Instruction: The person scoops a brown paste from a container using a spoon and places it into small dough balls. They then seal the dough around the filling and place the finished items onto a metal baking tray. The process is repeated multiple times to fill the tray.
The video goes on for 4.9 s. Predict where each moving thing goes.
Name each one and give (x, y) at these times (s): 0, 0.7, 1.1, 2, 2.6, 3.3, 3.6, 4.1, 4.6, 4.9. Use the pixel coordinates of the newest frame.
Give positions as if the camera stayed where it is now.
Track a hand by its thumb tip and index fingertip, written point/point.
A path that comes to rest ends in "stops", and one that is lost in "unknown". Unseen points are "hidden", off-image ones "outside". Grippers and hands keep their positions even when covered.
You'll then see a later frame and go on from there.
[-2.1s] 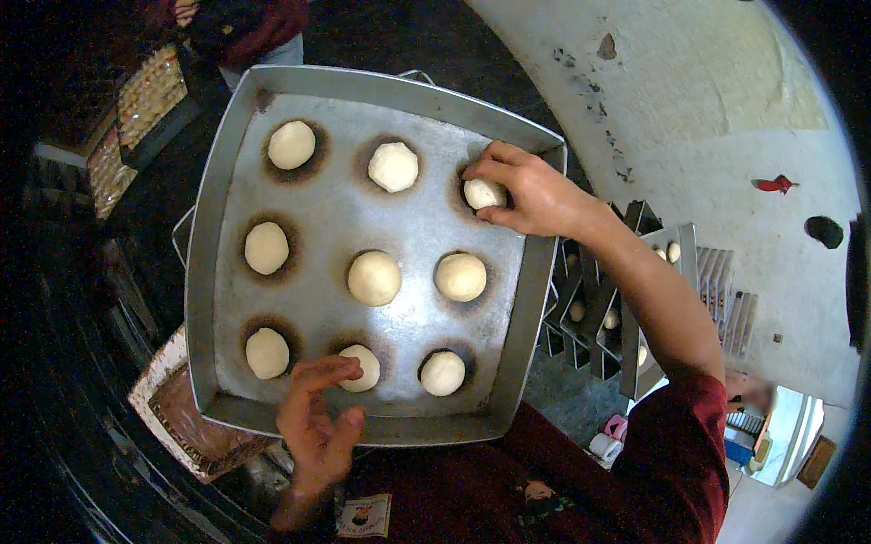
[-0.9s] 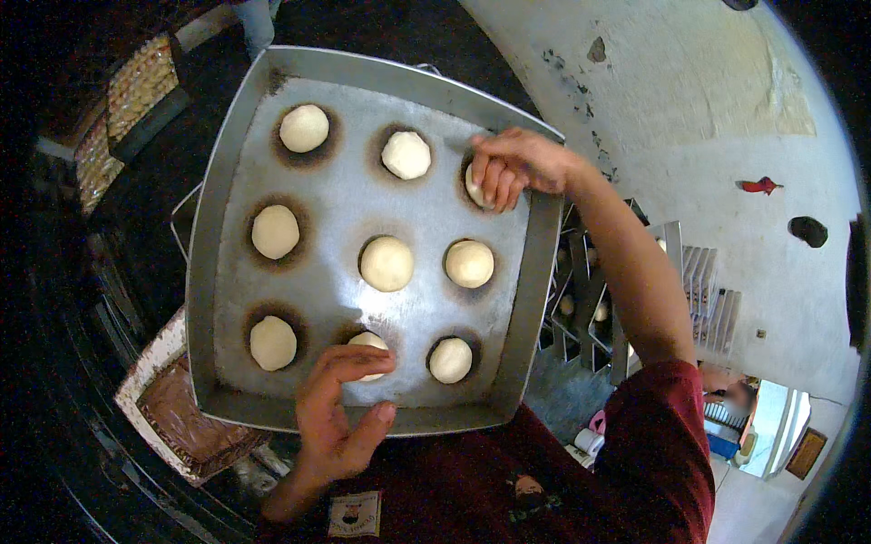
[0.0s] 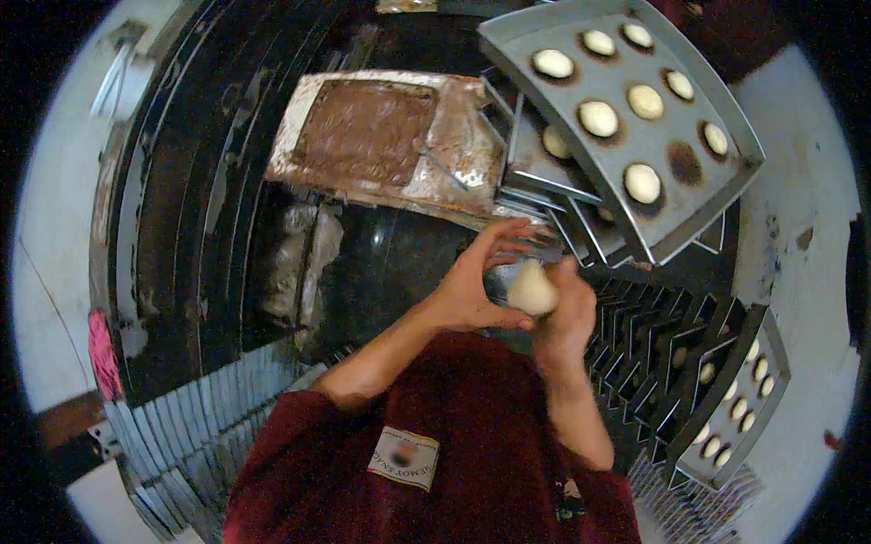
metal spoon: (444, 169) (452, 166) (364, 163) (306, 167) (416, 175) (438, 168) stops
pale dough ball: (532, 290) (333, 245) (293, 211) (280, 188) (294, 180) (483, 229) (430, 260) (323, 277) (381, 411) (559, 449)
left hand: (531, 291)/(525, 263) (347, 253)/(341, 230) (304, 214)/(297, 194) (293, 183)/(285, 178) (315, 178)/(304, 157) (507, 255)/(536, 210) (486, 272)/(527, 219) (342, 286)/(348, 287) (373, 471)/(444, 420) (532, 463)/(546, 456)
right hand: (544, 271)/(533, 285) (452, 185)/(461, 174) (374, 168)/(366, 163) (301, 161)/(298, 157) (397, 180)/(401, 166) (482, 248)/(504, 235) (436, 266)/(455, 262) (377, 326)/(402, 306) (413, 460)/(428, 396) (593, 450)/(592, 424)

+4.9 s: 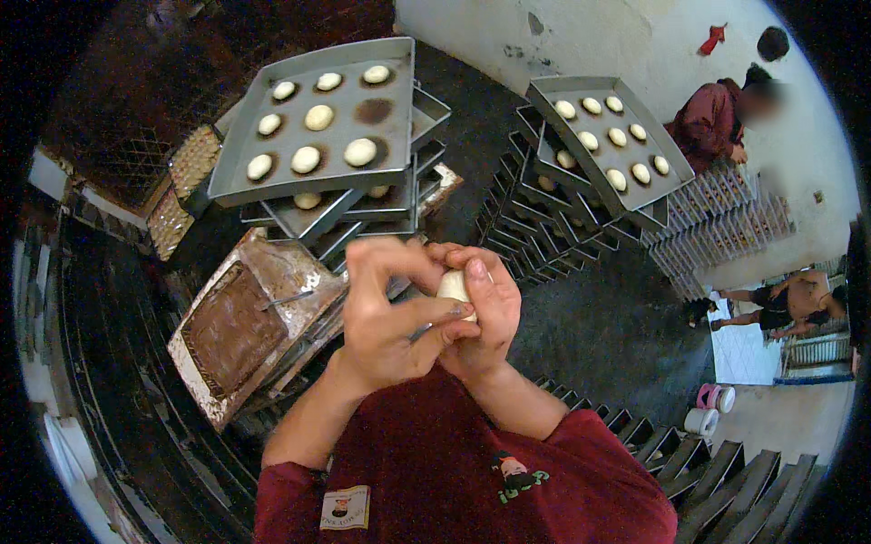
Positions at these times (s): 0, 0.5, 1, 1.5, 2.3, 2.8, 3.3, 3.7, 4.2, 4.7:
metal spoon: (290, 299) (290, 299) hidden hidden hidden (293, 296) (242, 352) (247, 360) (198, 400) (292, 290)
pale dough ball: (456, 292) (481, 213) (390, 103) (382, 105) (370, 108) stops
pale dough ball: (318, 117) (318, 117) (318, 117) (318, 117) (295, 269) (260, 379) (233, 417) (241, 430) (215, 418) (206, 395)
left hand: (464, 322)/(453, 305) (497, 214)/(488, 170) (298, 150)/(296, 134) (292, 155)/(297, 141) (298, 276)/(287, 274) (274, 365)/(250, 365) (243, 410)/(226, 406) (251, 418)/(234, 420) (223, 407)/(214, 407) (216, 388)/(207, 382)
right hand: (475, 264)/(451, 258) (504, 195)/(479, 198) (380, 100)/(383, 100) (347, 126)/(363, 95) (285, 260)/(296, 268) (303, 296)/(298, 285) (256, 350)/(247, 355) (258, 356)/(250, 358) (204, 391)/(203, 391) (296, 287)/(296, 286)

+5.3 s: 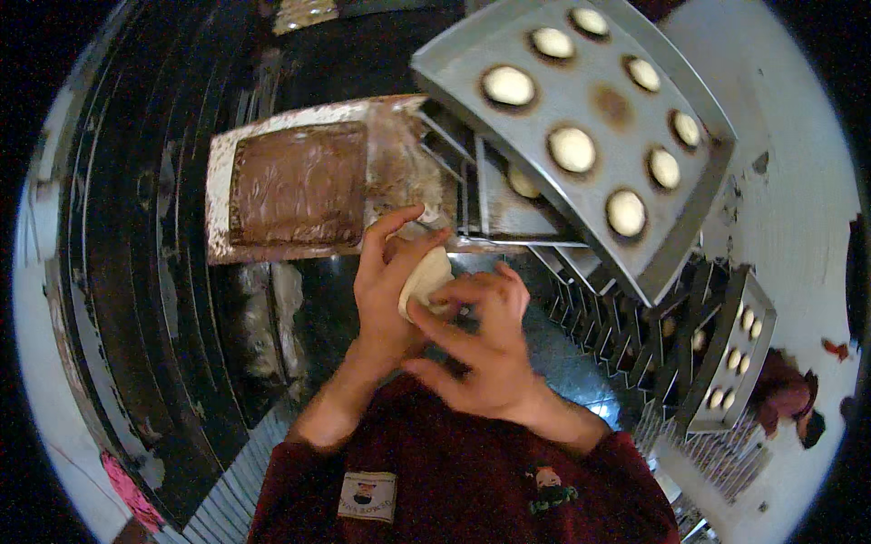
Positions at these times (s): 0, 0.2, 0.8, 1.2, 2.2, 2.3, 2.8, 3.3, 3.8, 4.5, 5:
pale dough ball: (426, 283) (496, 319) (374, 425) (359, 470) (681, 464) (686, 466) (684, 476) (681, 452) (687, 296) (616, 105) (616, 105)
left hand: (452, 284)/(442, 232) (517, 316)/(537, 259) (407, 423)/(408, 406) (380, 484)/(385, 473) (666, 472)/(681, 466) (683, 468)/(697, 462) (665, 481)/(679, 485) (674, 468)/(730, 384) (640, 216)/(636, 144) (546, 138)/(555, 99) (507, 69)/(502, 39)
right hand: (441, 327)/(435, 291) (515, 329)/(533, 303) (371, 446)/(382, 439) (413, 488)/(429, 458) (707, 454)/(702, 444) (707, 456)/(706, 442) (705, 468)/(705, 458) (701, 438)/(686, 434) (707, 279)/(690, 270) (641, 78)/(636, 83) (713, 227)/(709, 225)

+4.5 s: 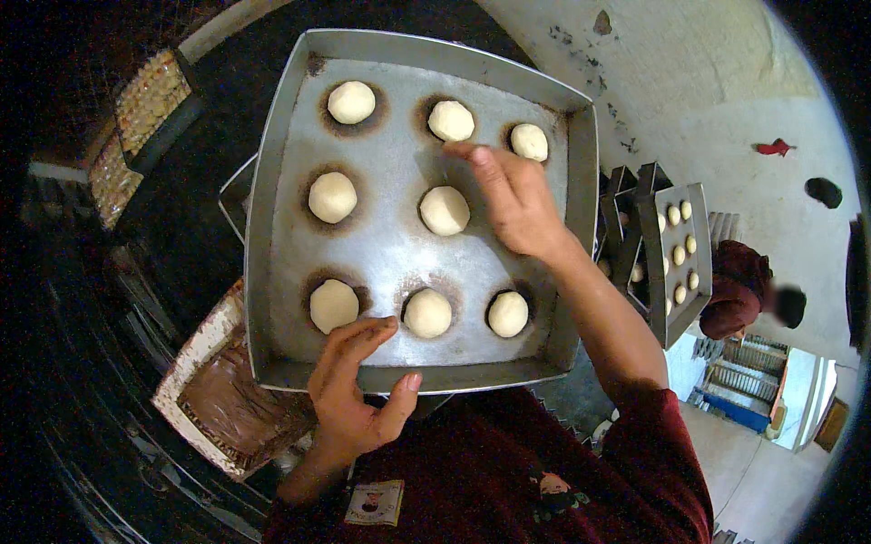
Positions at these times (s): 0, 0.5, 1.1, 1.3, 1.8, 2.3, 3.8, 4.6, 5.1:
square metal baking tray: (429, 215) (429, 215) (429, 215) (429, 215) (429, 215) (429, 215) (687, 262) (695, 269) (695, 269)
pale dough ball: (528, 141) (528, 141) (528, 141) (528, 141) (528, 141) (528, 141) (719, 253) (726, 267) hidden
pale dough ball: (530, 226) (530, 226) (530, 226) (530, 226) (530, 226) (530, 226) (704, 277) (711, 286) hidden
pale dough ball: (444, 211) (444, 211) (444, 211) (444, 211) (444, 211) (444, 211) (691, 257) (697, 261) (697, 261)
left hand: (409, 370)/(389, 324) (333, 360)/(298, 326) (313, 315)/(289, 299) (353, 321)/(326, 310) (361, 346)/(332, 324) (273, 342)/(243, 327) (642, 278)/(620, 269) (608, 305)/(595, 297) (462, 415)/(460, 401)
right hand: (458, 165)/(452, 138) (607, 254)/(602, 245) (450, 120)/(452, 89) (416, 117)/(420, 84) (439, 99)/(427, 84) (591, 195)/(600, 164) (687, 331)/(677, 324) (669, 355)/(671, 345) (503, 347)/(507, 328)

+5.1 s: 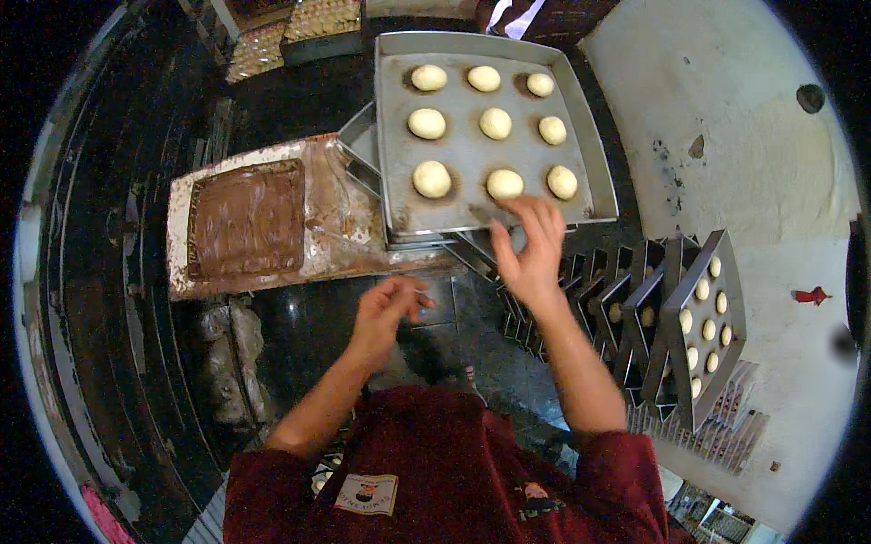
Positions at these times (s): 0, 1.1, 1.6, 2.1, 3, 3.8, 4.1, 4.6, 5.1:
metal spoon: (338, 234) (338, 234) (352, 237) (301, 238) (290, 247) (337, 236) (329, 231) stops
pale dough ball: (431, 178) (315, 318) (225, 320) (227, 319) (220, 335) (202, 291) (249, 281) (388, 301) (341, 411)
left hand: (420, 299)/(427, 287) (332, 317)/(314, 298) (235, 316)/(223, 302) (234, 313)/(222, 298) (229, 331)/(218, 316) (209, 284)/(193, 266) (256, 270)/(239, 244) (419, 289)/(422, 241) (368, 427)/(361, 392)
right hand: (498, 232)/(510, 208) (357, 265)/(361, 252) (363, 255)/(366, 243) (322, 242)/(322, 244) (297, 259)/(296, 256) (340, 235)/(339, 230) (268, 254)/(270, 246) (398, 295)/(412, 278) (340, 449)/(352, 432)

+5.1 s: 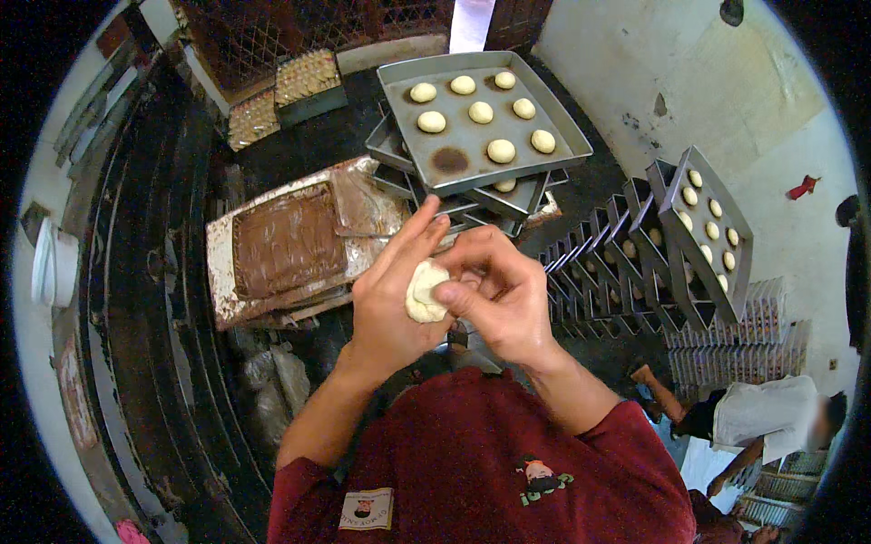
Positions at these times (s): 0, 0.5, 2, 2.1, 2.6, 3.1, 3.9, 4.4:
pale dough ball: (427, 291) (460, 384) hidden hidden (439, 154) stops
pale dough ball: (431, 121) (431, 121) (431, 121) (431, 121) (431, 121) (431, 121) (420, 296) (293, 344)
left hand: (455, 288)/(449, 234) (498, 399)/(503, 339) (480, 200)/(469, 185) (484, 202)/(474, 189) (486, 198)/(474, 188) (487, 200)/(478, 189) (437, 278)/(411, 269) (304, 339)/(285, 325)
right hand: (437, 295)/(447, 267) (492, 369)/(439, 315) (453, 160)/(445, 149) (439, 179)/(424, 155) (432, 155)/(420, 140) (436, 126)/(436, 115) (409, 250)/(412, 245) (365, 243)/(360, 238)

